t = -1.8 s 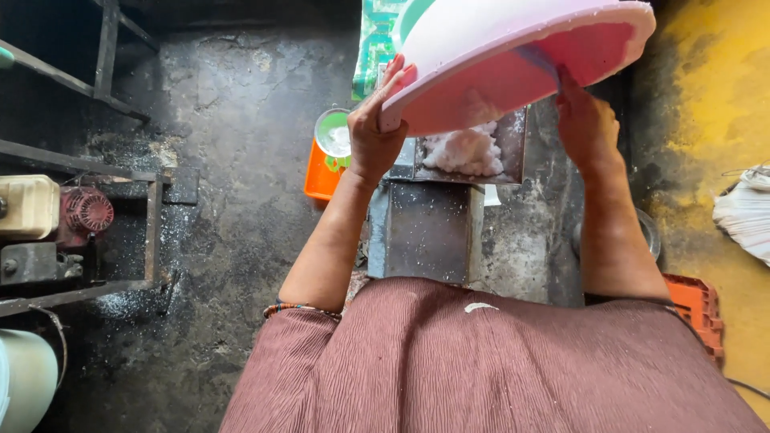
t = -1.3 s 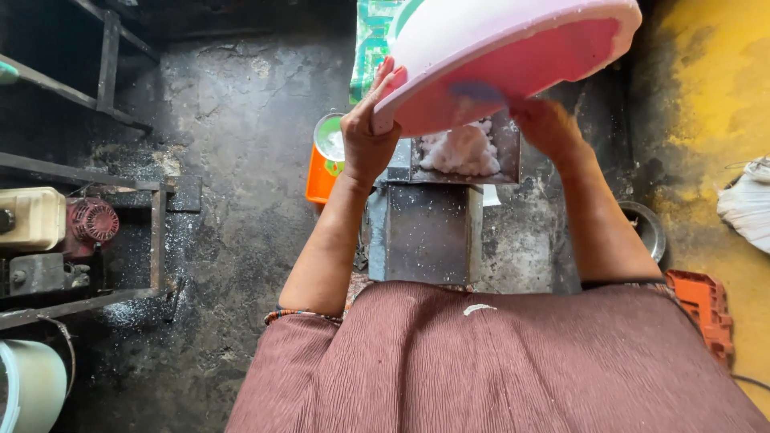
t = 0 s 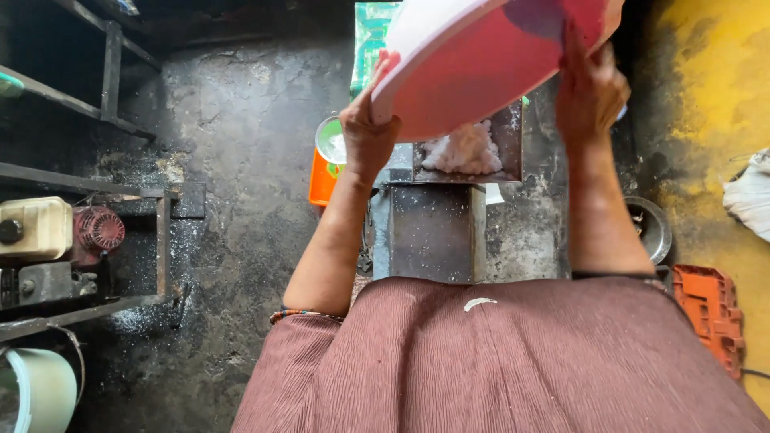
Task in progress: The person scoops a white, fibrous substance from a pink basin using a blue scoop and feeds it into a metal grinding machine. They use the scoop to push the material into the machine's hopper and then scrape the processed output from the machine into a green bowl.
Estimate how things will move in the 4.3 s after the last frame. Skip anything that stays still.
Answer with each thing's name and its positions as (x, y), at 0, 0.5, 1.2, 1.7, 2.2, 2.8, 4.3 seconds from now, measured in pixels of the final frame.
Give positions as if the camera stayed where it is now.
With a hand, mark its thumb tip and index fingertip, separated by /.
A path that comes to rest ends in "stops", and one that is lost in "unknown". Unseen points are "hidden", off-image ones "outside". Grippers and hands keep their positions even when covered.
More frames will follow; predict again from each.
pink plastic basin: (481, 58) (346, 70) (238, 253) (232, 231) (238, 218) (236, 228) (245, 225)
blue plastic scoop: (547, 24) (478, 155) (485, 143) (485, 143) (468, 142) (474, 120) (478, 145)
left hand: (387, 118)/(389, 62) (329, 123)/(313, 118) (256, 308)/(255, 305) (248, 291)/(249, 290) (251, 277)/(248, 280) (252, 284)/(247, 290) (257, 276)/(247, 289)
right hand: (573, 46)/(573, 20) (508, 168)/(493, 160) (500, 144)/(500, 147) (503, 149)/(495, 149) (495, 147)/(480, 143) (505, 132)/(484, 119) (506, 149)/(491, 144)

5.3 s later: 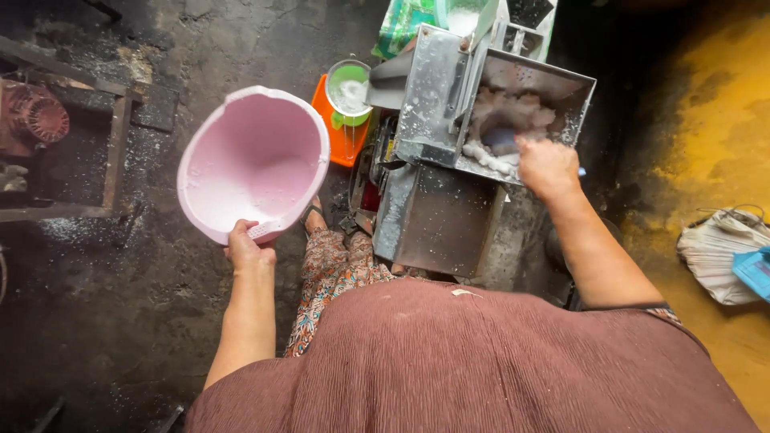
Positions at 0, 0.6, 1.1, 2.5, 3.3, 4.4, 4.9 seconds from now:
pink plastic basin: (253, 165) (257, 165) (267, 161) (261, 175) (265, 169) (267, 178) (273, 178)
blue plastic scoop: (510, 143) (541, 135) (536, 128) (526, 138) (524, 145) (548, 101) (497, 171)
left hand: (254, 224)/(236, 234) (257, 229)/(234, 237) (263, 222)/(241, 231) (259, 233)/(237, 243) (262, 228)/(240, 238) (264, 234)/(242, 243) (269, 234)/(244, 244)
right hand: (527, 153)/(517, 153) (575, 163)/(556, 140) (567, 148)/(545, 135) (535, 140)/(546, 153) (541, 153)/(530, 154) (563, 124)/(563, 108) (526, 198)/(517, 190)

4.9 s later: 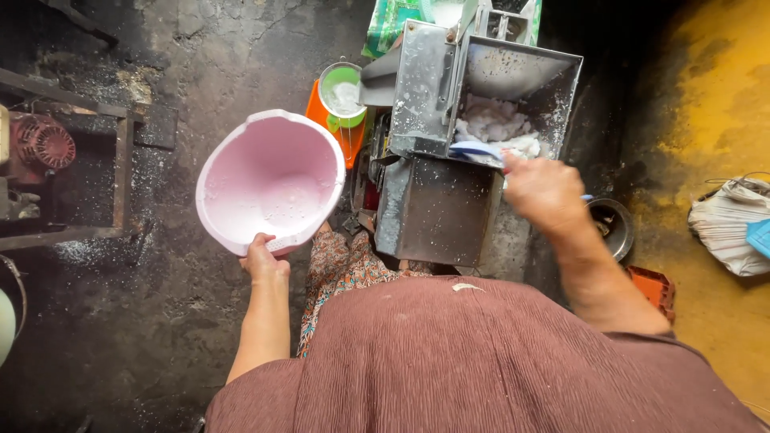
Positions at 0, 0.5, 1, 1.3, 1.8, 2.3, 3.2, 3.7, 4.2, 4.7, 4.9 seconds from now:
blue plastic scoop: (490, 153) (526, 164) (546, 152) (524, 129) (543, 138) (544, 105) (540, 109) (524, 124) (517, 103) (527, 111) (502, 123)
right hand: (521, 177)/(512, 171) (538, 162)/(579, 197) (584, 180)/(567, 169) (539, 144)/(529, 130) (558, 147)/(553, 146) (562, 103)/(566, 112) (576, 117)/(553, 116) (550, 126)/(548, 135) (537, 108)/(539, 129) (553, 130)/(544, 126) (525, 130)/(514, 134)

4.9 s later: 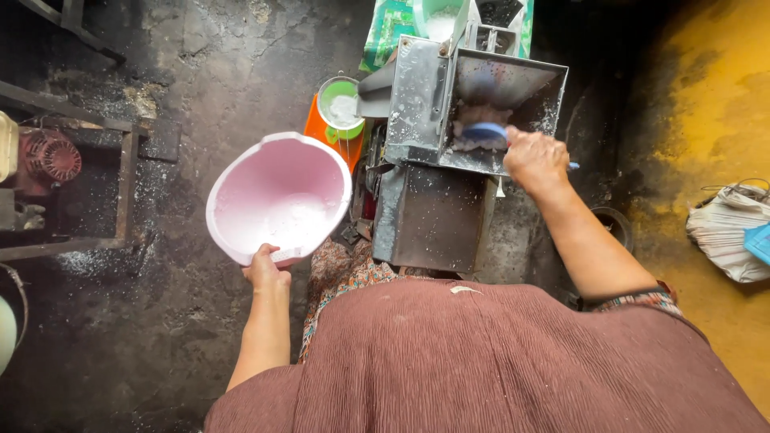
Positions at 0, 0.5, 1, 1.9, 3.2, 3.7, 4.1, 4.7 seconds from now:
pink plastic basin: (279, 198) (282, 195) (283, 205) (271, 236) (177, 291) (153, 327) (164, 329) (199, 286)
blue plastic scoop: (494, 132) (515, 137) (505, 126) (480, 159) (432, 163) (383, 208) (372, 210) (371, 211)
left hand: (278, 246)/(249, 259) (278, 247)/(249, 256) (284, 261)/(253, 272) (275, 285)/(252, 297) (181, 337)/(169, 347) (161, 376)/(148, 388) (169, 381)/(159, 394) (197, 341)/(184, 348)
right hand: (517, 139)/(507, 143) (531, 133)/(525, 139) (519, 120)/(527, 142) (501, 165)/(498, 174) (436, 201)/(451, 173) (397, 227)/(404, 200) (393, 223)/(394, 204) (392, 228)/(394, 203)

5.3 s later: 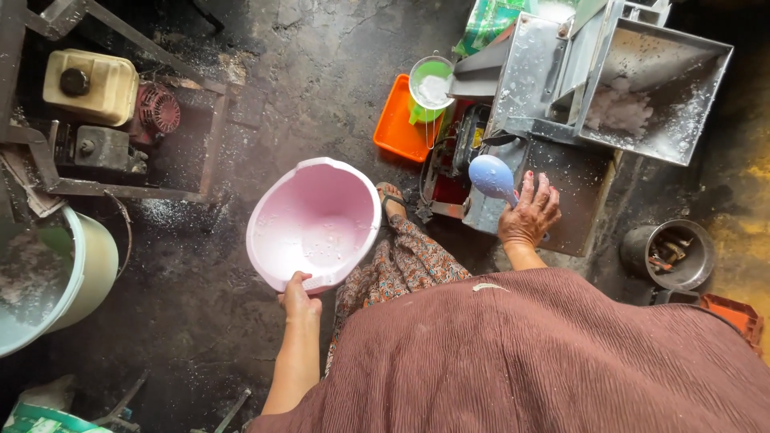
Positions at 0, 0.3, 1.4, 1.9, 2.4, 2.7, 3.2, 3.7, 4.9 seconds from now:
pink plastic basin: (314, 225) (309, 229) (317, 248) (353, 232) (351, 237) (349, 228) (334, 215) (327, 221) (310, 241)
blue plastic scoop: (497, 180) (496, 180) (493, 182) (655, 108) (652, 102) (631, 110) (636, 112) (647, 103) (625, 108)
left hand: (310, 275)/(287, 284) (307, 280)/(285, 290) (319, 299)/(308, 293) (348, 290)/(338, 290) (350, 293)/(338, 294) (349, 273)/(333, 278) (329, 269)/(315, 265) (325, 277)/(311, 276) (311, 292)/(300, 295)
right hand: (513, 200)/(529, 174) (515, 195)/(529, 174) (508, 208)/(532, 174) (665, 148)/(658, 138) (666, 120)/(674, 116) (656, 113)/(643, 125) (643, 105)/(651, 121) (671, 104)/(661, 109) (644, 110)/(649, 127)

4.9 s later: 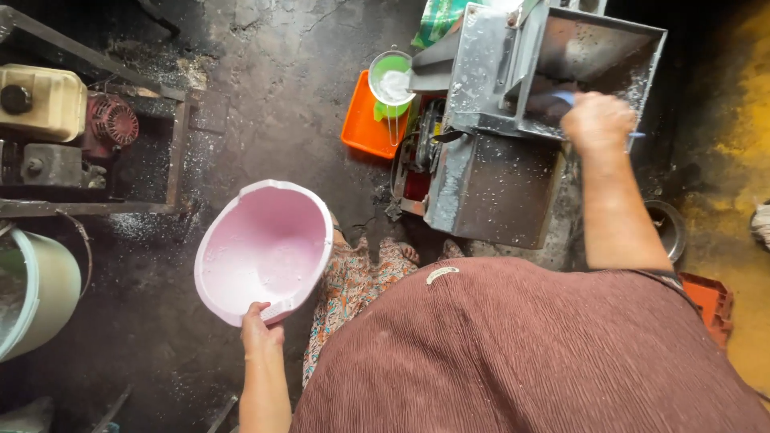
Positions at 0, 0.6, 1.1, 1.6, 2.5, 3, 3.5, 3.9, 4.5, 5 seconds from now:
pink plastic basin: (263, 253) (179, 211) (170, 117) outside outside outside outside outside outside outside
blue plastic scoop: (562, 100) (564, 111) (402, 102) outside outside outside outside (480, 24) (499, 5) (492, 13)
left hand: (268, 305)/(258, 308) (180, 262)/(177, 263) (152, 155)/(149, 165) (106, 25)/(108, 40) outside outside outside outside outside outside
right hand: (579, 101)/(587, 117) (568, 153)/(563, 149) (405, 137)/(405, 120) outside outside outside outside (471, 4)/(467, 24) outside outside/(484, 3)

